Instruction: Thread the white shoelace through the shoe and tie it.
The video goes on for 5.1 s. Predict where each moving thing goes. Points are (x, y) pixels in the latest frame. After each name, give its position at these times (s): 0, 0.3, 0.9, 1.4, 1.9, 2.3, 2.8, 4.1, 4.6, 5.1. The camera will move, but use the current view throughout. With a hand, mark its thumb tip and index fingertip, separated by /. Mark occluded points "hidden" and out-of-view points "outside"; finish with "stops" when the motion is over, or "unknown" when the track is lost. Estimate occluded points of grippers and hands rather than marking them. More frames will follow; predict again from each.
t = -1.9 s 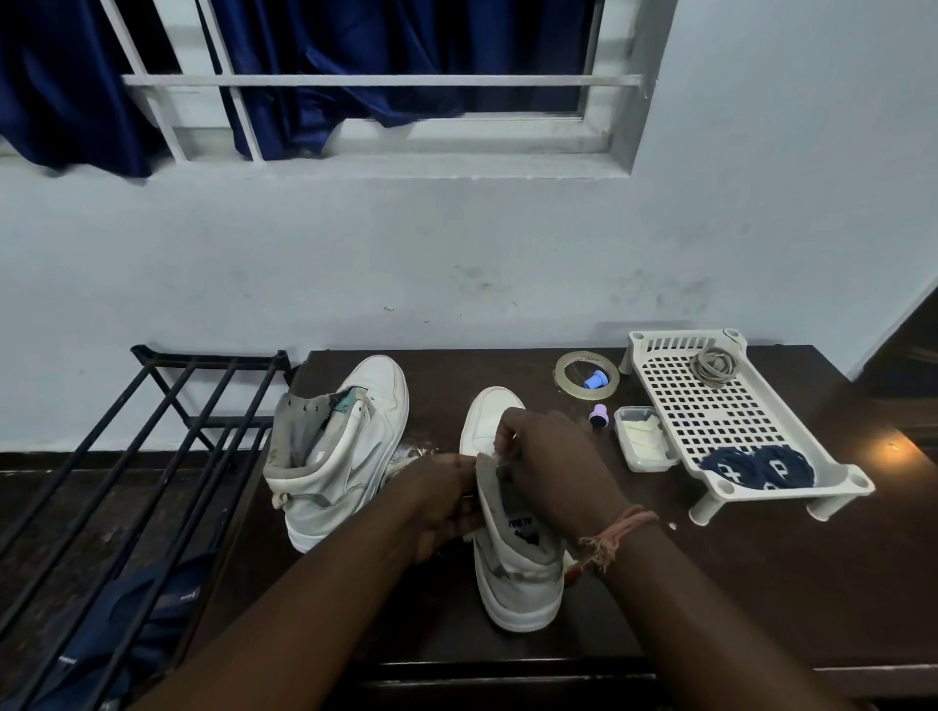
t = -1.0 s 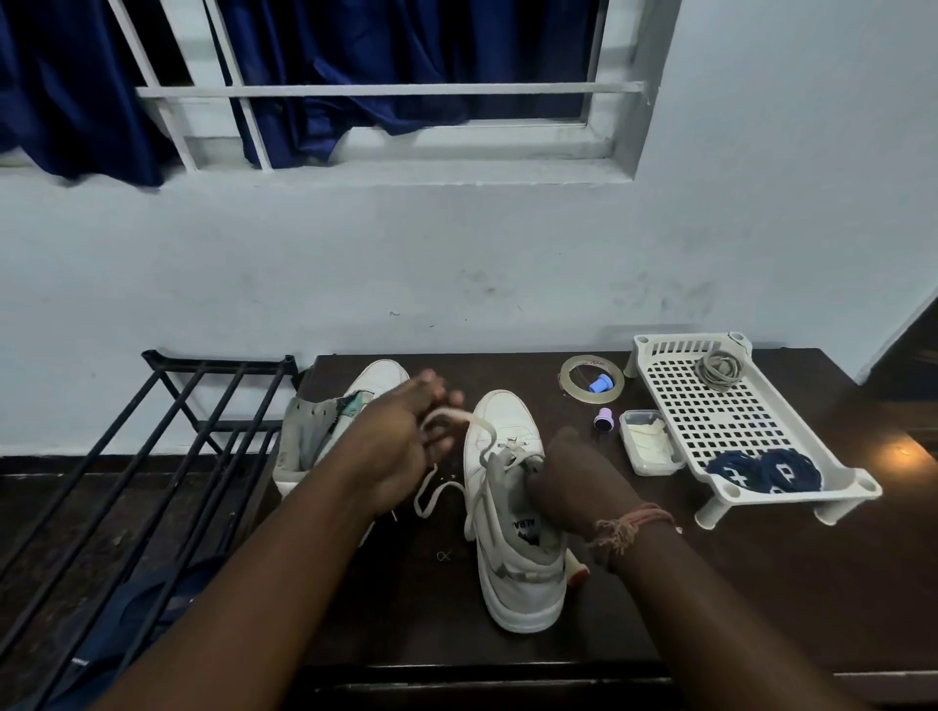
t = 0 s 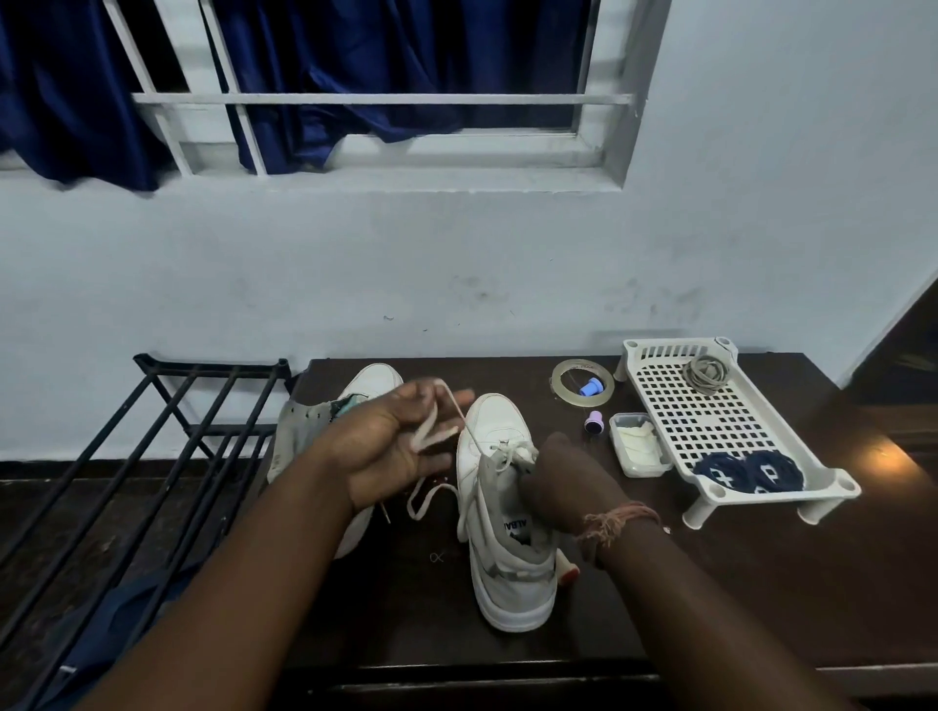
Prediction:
white shoelace: (435, 422) (442, 492) (426, 460) (470, 483) (426, 510) (441, 446) (452, 385) (513, 434) (520, 464) (518, 465)
left hand: (444, 401)/(450, 396) (457, 438)/(460, 465) (450, 392)/(414, 435) (475, 486)/(466, 497) (458, 431)/(454, 468) (445, 368)/(472, 354) (408, 397)/(418, 382) (507, 427)/(516, 421) (516, 463)/(510, 468) (525, 463)/(514, 469)
right hand: (537, 468)/(549, 458) (537, 470)/(548, 458) (532, 474)/(546, 461) (537, 474)/(546, 457) (505, 455)/(525, 452) (456, 398)/(486, 457) (563, 354)/(545, 384) (518, 430)/(533, 423) (542, 470)/(538, 473) (541, 476)/(533, 476)

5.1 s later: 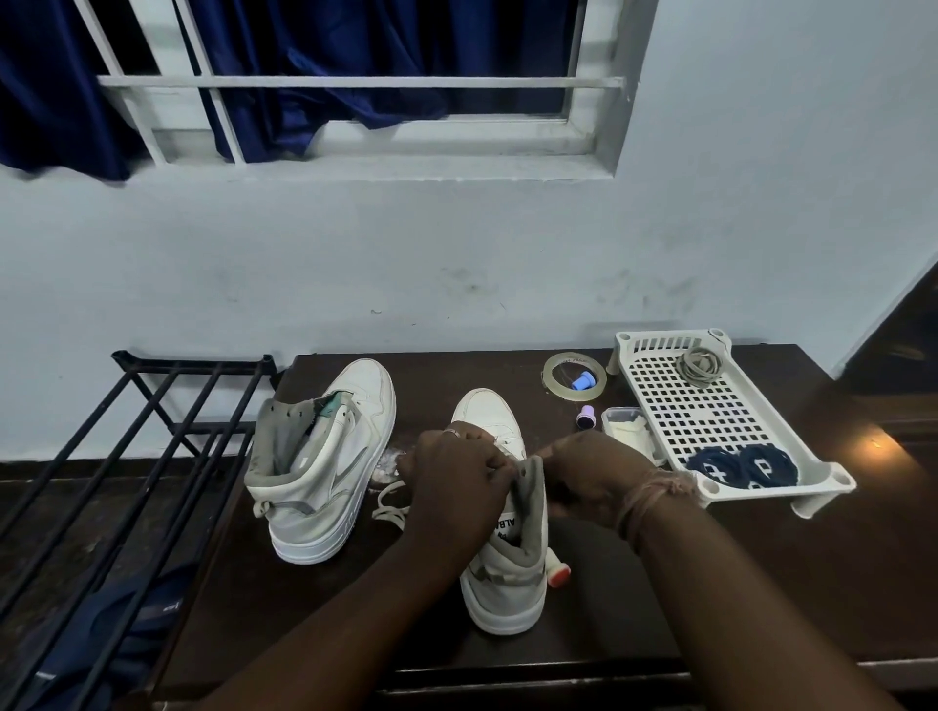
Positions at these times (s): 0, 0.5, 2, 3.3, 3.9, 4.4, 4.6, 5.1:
white high-top sneaker: (506, 525) (504, 518) (503, 516) (491, 506) (491, 507) (494, 517) stops
white shoelace: (507, 463) (501, 458) (555, 462) (532, 460) (543, 460) (537, 426) (521, 412) (511, 411)
left hand: (514, 461)/(503, 467) (501, 467)/(455, 435) (482, 472)/(468, 459) (453, 448)/(451, 465) (468, 448)/(467, 469) (539, 428)/(540, 429) (541, 422)/(538, 427) (441, 419)/(467, 426)
right hand: (531, 473)/(524, 473) (550, 446)/(543, 440) (600, 455)/(606, 469) (552, 454)/(561, 473) (568, 435)/(557, 440) (520, 384)/(512, 379) (526, 370)/(521, 351) (603, 385)/(612, 371)

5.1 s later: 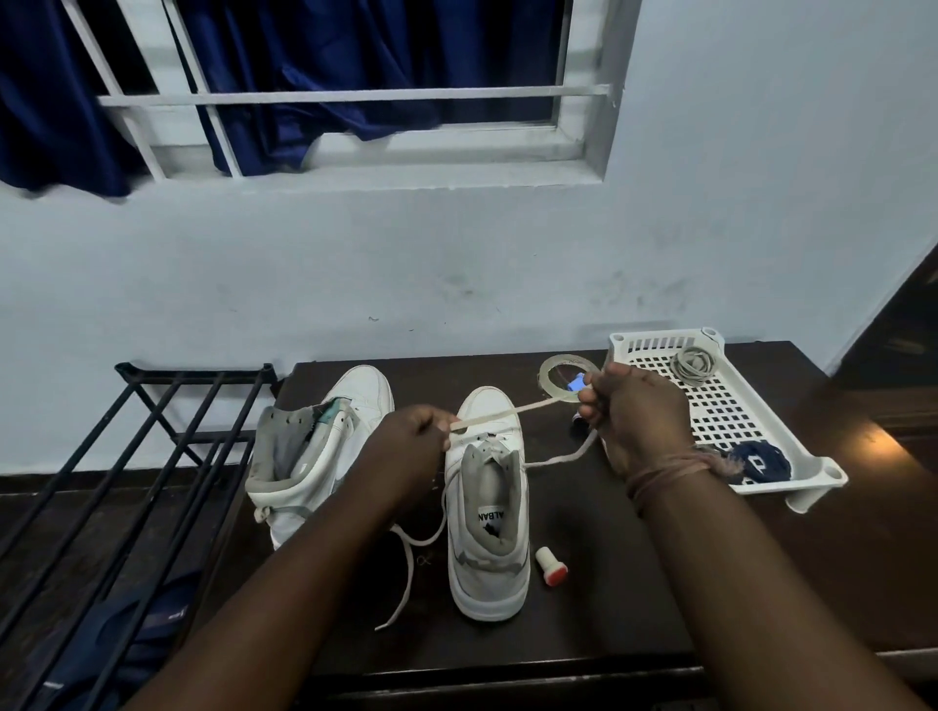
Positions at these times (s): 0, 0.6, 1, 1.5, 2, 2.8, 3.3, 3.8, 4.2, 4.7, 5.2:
white shoelace: (506, 413) (469, 424) (508, 437) (481, 450) (474, 461) (454, 469) (444, 445) (407, 514) (413, 497) (421, 448) (428, 498)
left hand: (438, 422)/(462, 428) (466, 406)/(469, 413) (488, 431)/(460, 446) (455, 463)/(467, 466) (460, 455)/(470, 464) (464, 446)/(478, 458) (434, 446)/(448, 449) (454, 462)/(446, 491) (438, 423)/(431, 463) (431, 393)/(425, 417) (463, 467)/(459, 473)
right hand: (595, 386)/(604, 372) (474, 429)/(457, 400) (520, 403)/(510, 406) (499, 454)/(494, 463) (487, 459)/(486, 467) (489, 449)/(501, 465) (493, 474)/(509, 448) (499, 476)/(525, 452) (500, 478)/(526, 450) (512, 471)/(530, 452) (514, 467)/(526, 449)

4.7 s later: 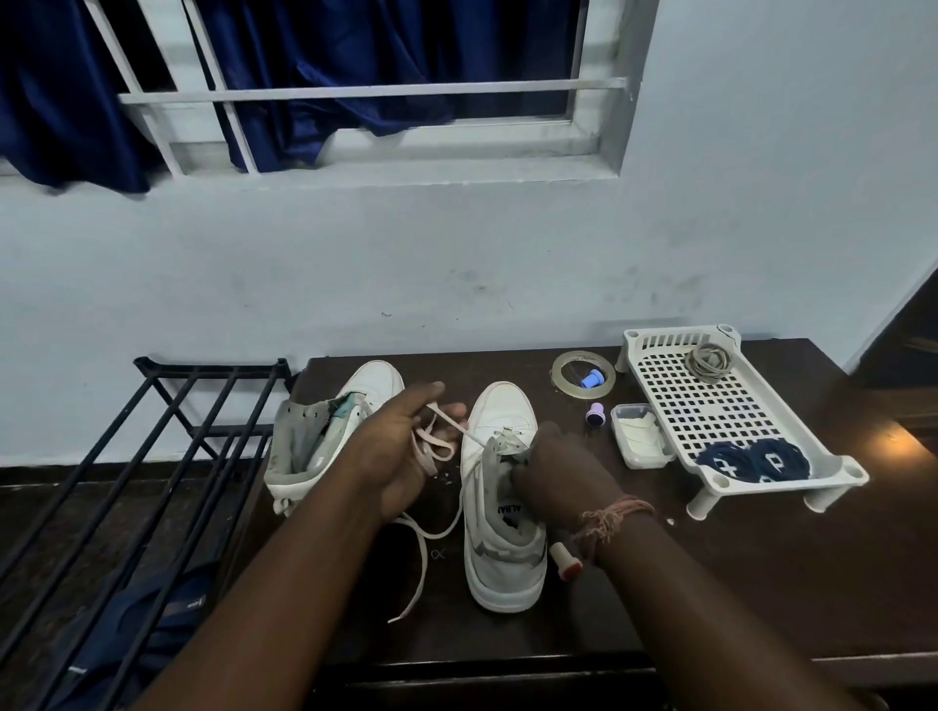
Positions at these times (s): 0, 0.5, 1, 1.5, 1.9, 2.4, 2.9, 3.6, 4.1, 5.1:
white shoelace: (437, 443) (443, 493) (437, 491) (453, 376) (485, 392) (483, 405) (505, 420) (503, 448) (500, 455) (499, 458)
left hand: (447, 388)/(441, 411) (478, 462)/(474, 468) (452, 407)/(458, 408) (417, 349)/(437, 333) (460, 395)/(461, 386) (470, 394)/(482, 386) (507, 415)/(518, 398) (522, 444)/(516, 445) (505, 451)/(506, 450) (525, 449)/(519, 459)
right hand: (527, 467)/(544, 448) (529, 463)/(541, 445) (521, 450)/(528, 436) (486, 380)/(476, 390) (531, 382)/(515, 369) (504, 409)/(505, 403) (518, 416)/(523, 406) (531, 449)/(546, 465) (547, 453)/(537, 458) (545, 456)/(527, 469)

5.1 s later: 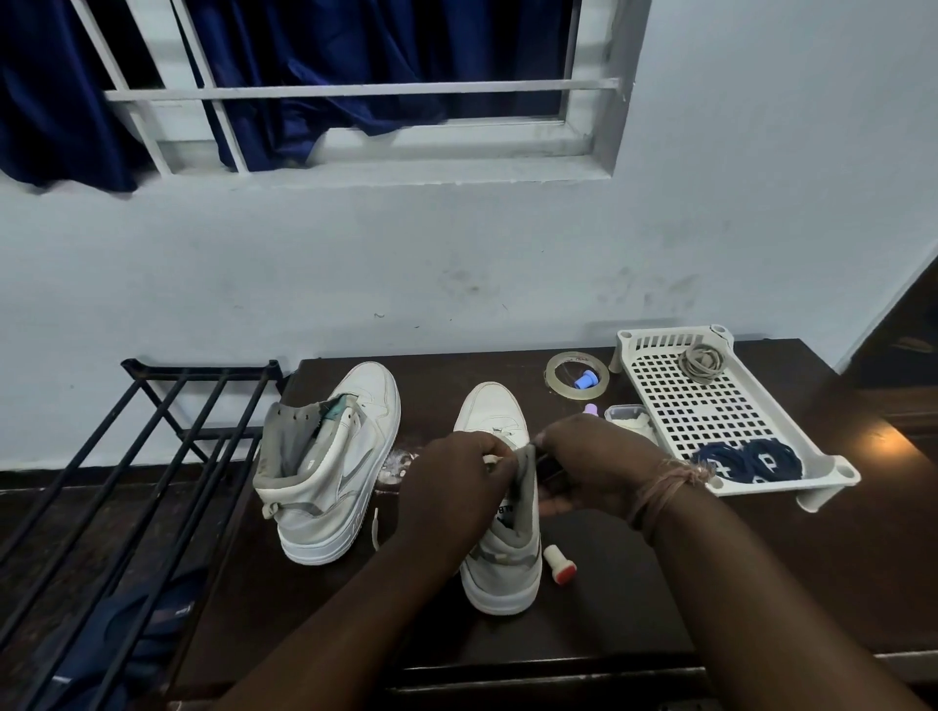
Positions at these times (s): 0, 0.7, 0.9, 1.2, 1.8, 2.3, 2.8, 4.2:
white shoelace: (492, 460) (537, 453) (496, 459) (479, 445) (512, 455) (512, 455) (530, 458) (502, 440)
left hand: (518, 451)/(513, 461) (516, 480)/(461, 447) (508, 477)/(459, 451) (497, 461)/(460, 425) (495, 449)/(482, 423) (485, 444)/(473, 477) (473, 455)/(463, 465) (459, 455)/(471, 466)
right hand: (539, 458)/(520, 472) (616, 380)/(602, 384) (539, 463)/(541, 477) (541, 474)/(545, 488) (583, 468)/(587, 457) (558, 463)/(559, 475) (564, 471)/(556, 458) (516, 422)/(494, 411)

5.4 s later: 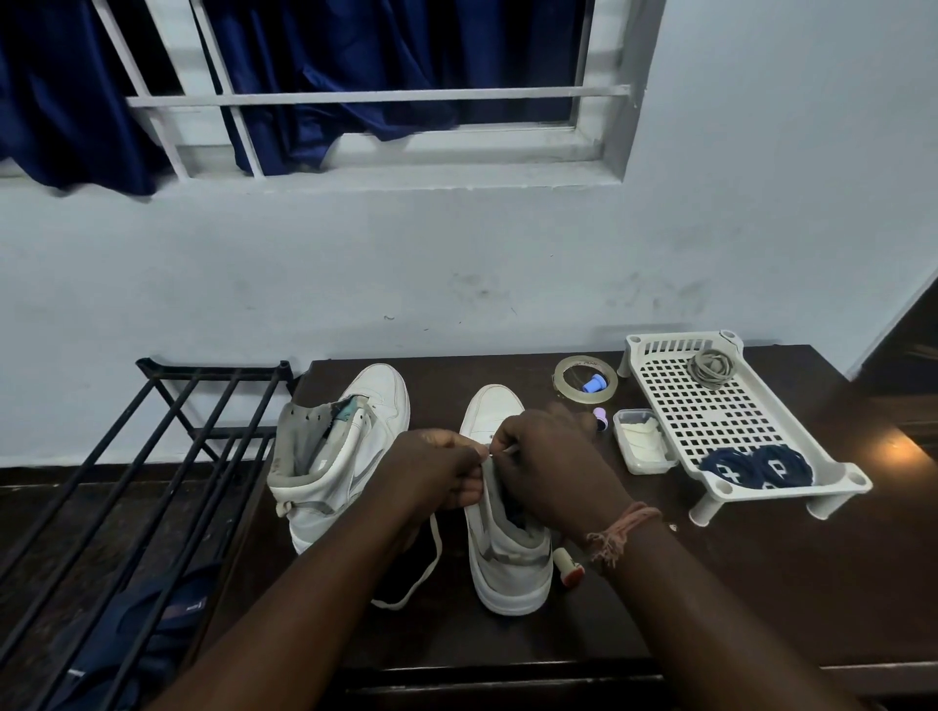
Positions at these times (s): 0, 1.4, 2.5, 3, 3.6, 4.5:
white shoelace: (488, 452) (460, 477) (471, 453) (461, 474) (485, 455) (472, 392)
left hand: (481, 451)/(487, 461) (486, 444)/(484, 476) (475, 431)/(485, 456) (462, 463)/(449, 481) (489, 464)/(481, 458) (435, 361)/(452, 342)
right hand: (502, 443)/(497, 454) (535, 454)/(551, 449) (534, 458)/(535, 446) (517, 456)/(536, 447) (511, 462)/(543, 473) (496, 399)/(483, 419)

